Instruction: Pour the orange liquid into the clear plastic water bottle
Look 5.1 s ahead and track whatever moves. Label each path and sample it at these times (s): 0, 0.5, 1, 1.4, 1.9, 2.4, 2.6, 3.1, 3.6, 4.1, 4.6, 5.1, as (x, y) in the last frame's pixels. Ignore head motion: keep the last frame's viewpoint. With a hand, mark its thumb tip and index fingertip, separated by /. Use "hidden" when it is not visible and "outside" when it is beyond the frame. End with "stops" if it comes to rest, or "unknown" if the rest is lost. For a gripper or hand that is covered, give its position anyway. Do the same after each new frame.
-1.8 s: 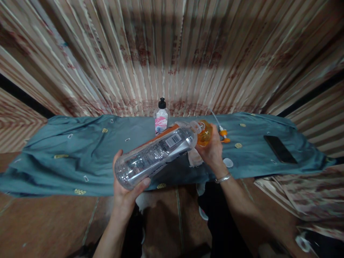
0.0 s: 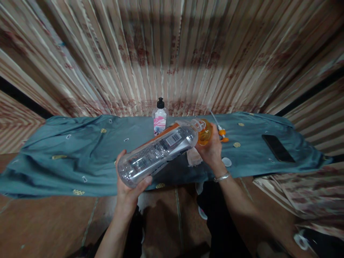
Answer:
large clear plastic bottle: (158, 153) (159, 151) (157, 152) (157, 153) (155, 152) (154, 152) (154, 151) (153, 151) (151, 150) (150, 150) (150, 150) (153, 150)
small orange bottle: (204, 133) (204, 133) (203, 133) (202, 133) (200, 133) (199, 133) (199, 133) (197, 133) (196, 132) (197, 132) stops
left hand: (152, 175)/(125, 152) (152, 172)/(133, 156) (149, 175)/(128, 155) (150, 175)/(127, 154) (149, 173)/(125, 153) (148, 173)/(124, 153) (146, 174)/(124, 152) (146, 172)/(123, 150) (147, 169)/(125, 150) (143, 170)/(125, 152) (145, 169)/(123, 150) (147, 168)/(123, 149)

